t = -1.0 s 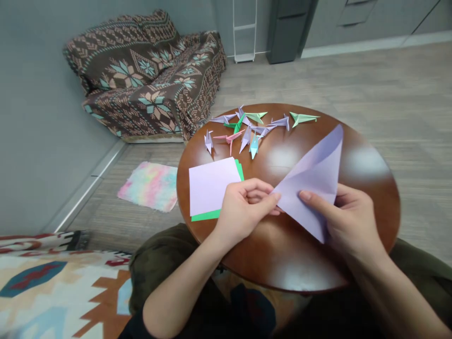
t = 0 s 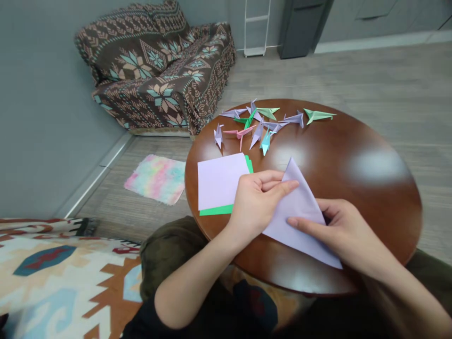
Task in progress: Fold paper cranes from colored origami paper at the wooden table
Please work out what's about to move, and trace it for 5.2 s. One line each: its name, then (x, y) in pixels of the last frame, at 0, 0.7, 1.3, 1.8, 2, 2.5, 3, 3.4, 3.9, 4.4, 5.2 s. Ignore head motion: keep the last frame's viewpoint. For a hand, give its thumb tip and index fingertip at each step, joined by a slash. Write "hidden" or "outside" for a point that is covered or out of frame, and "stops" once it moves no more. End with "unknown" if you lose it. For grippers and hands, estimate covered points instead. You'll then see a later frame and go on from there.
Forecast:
lavender origami paper sheet: (299, 218) (293, 222) (290, 225) (288, 224) (290, 226) (284, 236) (296, 236) (303, 242) (310, 242) (325, 232) (306, 204)
left hand: (309, 182)/(299, 184) (307, 174)/(298, 179) (295, 169)/(287, 174) (297, 169)/(290, 175) (298, 169)/(289, 177) (280, 156)/(275, 167) (299, 176)/(293, 181) (305, 179)/(300, 186) (312, 181)/(298, 188) (330, 200)/(316, 208) (310, 187)/(303, 178)
right hand: (284, 227)/(288, 226) (280, 232)/(288, 235) (279, 233)/(284, 236) (277, 230)/(279, 231) (278, 219)/(281, 227) (276, 225)/(281, 237) (282, 215)/(286, 220) (288, 208)/(293, 223) (294, 208)/(297, 219) (310, 196)/(321, 212) (322, 191)/(322, 199)

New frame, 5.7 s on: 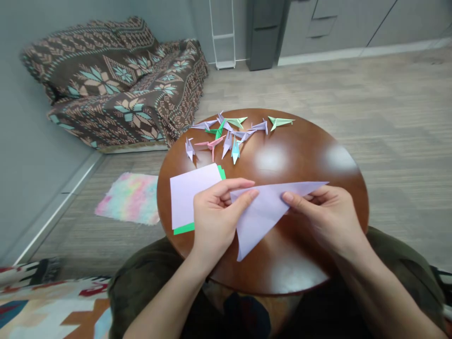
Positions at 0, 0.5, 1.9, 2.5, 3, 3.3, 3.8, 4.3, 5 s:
lavender origami paper sheet: (264, 211) (266, 209) (262, 208) (262, 207) (263, 208) (262, 208) (292, 221) (288, 219) (286, 250)
left hand: (259, 190)/(253, 185) (259, 189)/(252, 184) (253, 190)/(251, 185) (254, 190)/(251, 189) (255, 190)/(252, 186) (254, 192)/(252, 188) (279, 213)/(276, 214) (275, 212)/(270, 215) (286, 212)/(277, 208)
right hand: (281, 195)/(287, 206) (281, 194)/(290, 205) (288, 187)/(289, 192) (288, 187)/(288, 190) (287, 189)/(290, 193) (292, 181)/(296, 187) (298, 179)/(301, 180) (304, 172)/(306, 178) (276, 220)/(284, 224)

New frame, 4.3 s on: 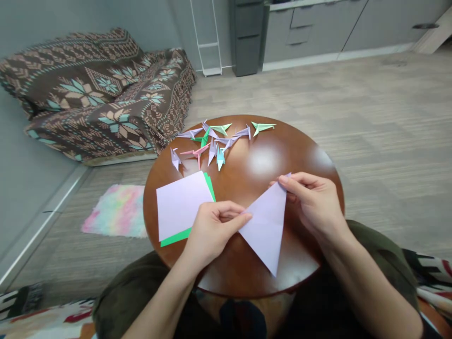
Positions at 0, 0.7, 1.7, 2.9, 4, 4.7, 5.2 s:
lavender origami paper sheet: (267, 223) (263, 254) (261, 267) (277, 282) (284, 281) (270, 246) (258, 185)
left hand: (255, 217)/(251, 220) (262, 217)/(255, 214) (256, 209)/(247, 212) (241, 232)/(244, 235) (252, 226)/(244, 230) (242, 210)/(236, 212) (253, 222)/(245, 210)
right hand: (278, 178)/(281, 183) (254, 225)/(263, 228) (246, 238)/(259, 243) (252, 248)/(266, 253) (248, 226)/(253, 229) (264, 210)/(262, 213) (261, 202)/(266, 189)

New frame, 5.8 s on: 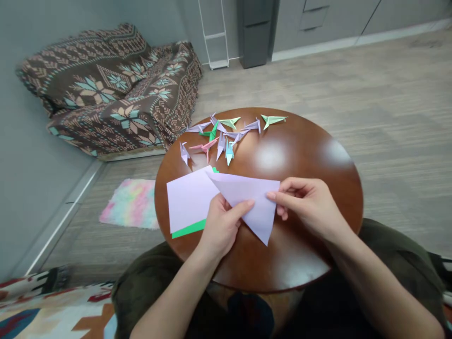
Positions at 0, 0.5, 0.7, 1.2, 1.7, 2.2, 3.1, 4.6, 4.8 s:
lavender origami paper sheet: (251, 200) (249, 203) (249, 203) (248, 203) (248, 204) (248, 204) (247, 206) (247, 210) (248, 210)
left hand: (258, 200)/(254, 191) (255, 196)/(252, 196) (255, 196)/(251, 195) (254, 196)/(251, 196) (253, 197)/(250, 196) (254, 197)/(249, 196) (237, 184)/(230, 184) (253, 195)/(243, 189) (253, 194)/(242, 188)
right hand: (264, 200)/(276, 202) (263, 199)/(272, 203) (263, 200)/(273, 204) (264, 199)/(272, 206) (264, 198)/(272, 206) (263, 199)/(270, 207) (259, 204)/(276, 215) (259, 203)/(272, 217) (259, 204)/(273, 218)

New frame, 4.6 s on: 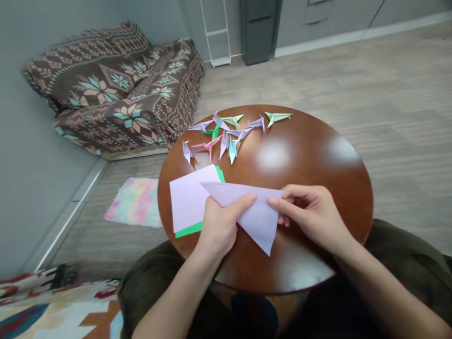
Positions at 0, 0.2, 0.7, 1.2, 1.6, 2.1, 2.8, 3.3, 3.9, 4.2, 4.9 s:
left hand: (258, 195)/(247, 188) (258, 194)/(246, 188) (258, 194)/(247, 188) (257, 194)/(247, 189) (258, 194)/(249, 191) (227, 181)/(226, 184) (241, 194)/(239, 194) (220, 180)/(215, 188) (230, 187)/(229, 187) stops
right hand: (264, 203)/(278, 217) (265, 204)/(279, 219) (264, 202)/(279, 220) (261, 204)/(277, 220) (261, 204)/(277, 224) (263, 208)/(280, 226) (264, 207)/(281, 226) (265, 206)/(279, 226) (265, 205)/(278, 223) (265, 206)/(279, 224) (271, 204)/(284, 225)

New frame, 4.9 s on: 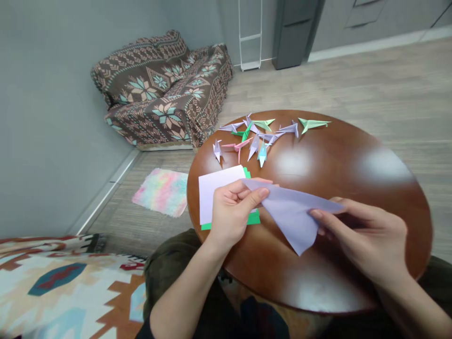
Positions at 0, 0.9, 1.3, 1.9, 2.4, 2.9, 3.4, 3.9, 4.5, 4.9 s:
lavender origami paper sheet: (293, 212) (294, 212) (295, 212) (306, 198) (294, 250) (306, 267) (303, 265) (306, 272) (310, 281) (311, 282)
left hand: (272, 189)/(268, 184) (258, 181)/(253, 189) (252, 175)/(249, 183) (229, 165)/(238, 170) (312, 219)/(317, 225) (326, 224)/(327, 240) (315, 219)/(318, 229) (316, 220)/(315, 228) (311, 212)/(308, 218) (319, 225)/(307, 223)
right hand: (312, 210)/(323, 234) (312, 213)/(318, 225) (311, 214)/(320, 226) (327, 216)/(329, 226) (302, 239)/(301, 233) (313, 215)/(318, 225) (309, 216)/(318, 227) (308, 216)/(318, 228) (299, 227)/(309, 238) (300, 226)/(309, 237)

